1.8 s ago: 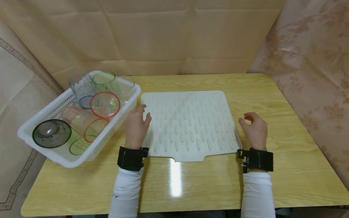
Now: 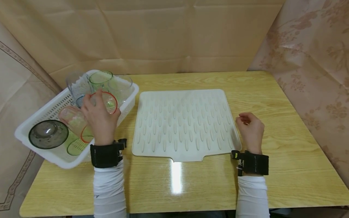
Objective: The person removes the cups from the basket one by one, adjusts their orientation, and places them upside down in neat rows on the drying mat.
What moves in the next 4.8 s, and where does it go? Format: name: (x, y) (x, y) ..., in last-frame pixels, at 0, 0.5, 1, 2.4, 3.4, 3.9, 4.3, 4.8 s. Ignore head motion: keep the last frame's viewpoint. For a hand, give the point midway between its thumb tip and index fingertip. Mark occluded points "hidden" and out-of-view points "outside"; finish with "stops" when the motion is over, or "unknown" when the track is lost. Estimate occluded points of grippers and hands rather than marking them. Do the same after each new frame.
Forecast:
pink translucent cup with red rim: (106, 105) (105, 104) (102, 104) (121, 103) (148, 107) (155, 113) (161, 116) (169, 119)
left hand: (111, 100) (109, 99) (104, 99) (122, 99) (149, 105) (155, 110) (160, 113) (167, 116)
right hand: (240, 116) (237, 117) (238, 118) (238, 119) (232, 119) (228, 119) (226, 117) (221, 117)

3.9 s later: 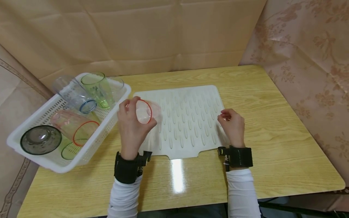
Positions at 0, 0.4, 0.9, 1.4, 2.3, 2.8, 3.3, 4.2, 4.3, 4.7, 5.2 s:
pink translucent cup with red rim: (147, 111) (153, 115) (161, 117) (167, 119) (173, 121) (175, 121) (181, 122) (184, 123) (184, 123) (184, 122) (186, 120)
left hand: (147, 109) (152, 112) (159, 115) (163, 117) (165, 120) (166, 121) (174, 123) (177, 124) stops
right hand: (221, 114) (218, 112) (214, 113) (210, 113) (198, 112) (196, 110) (196, 109) (196, 111) (197, 110) (199, 106) (202, 101)

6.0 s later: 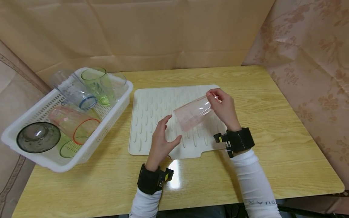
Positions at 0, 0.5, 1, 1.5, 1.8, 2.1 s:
pink translucent cup with red rim: (194, 111) (197, 109) (200, 105) (206, 100) (210, 96) (213, 92)
right hand: (208, 93) (208, 91) (208, 88) (210, 81) (213, 79) (217, 75)

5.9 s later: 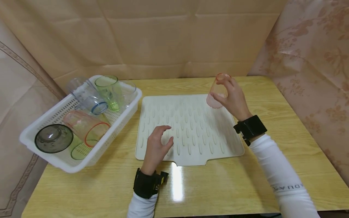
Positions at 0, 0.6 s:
left hand: (172, 132) (158, 113)
right hand: (214, 88) (221, 98)

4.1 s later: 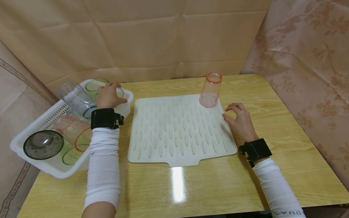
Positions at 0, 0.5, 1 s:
left hand: (124, 94) (122, 91) (119, 87)

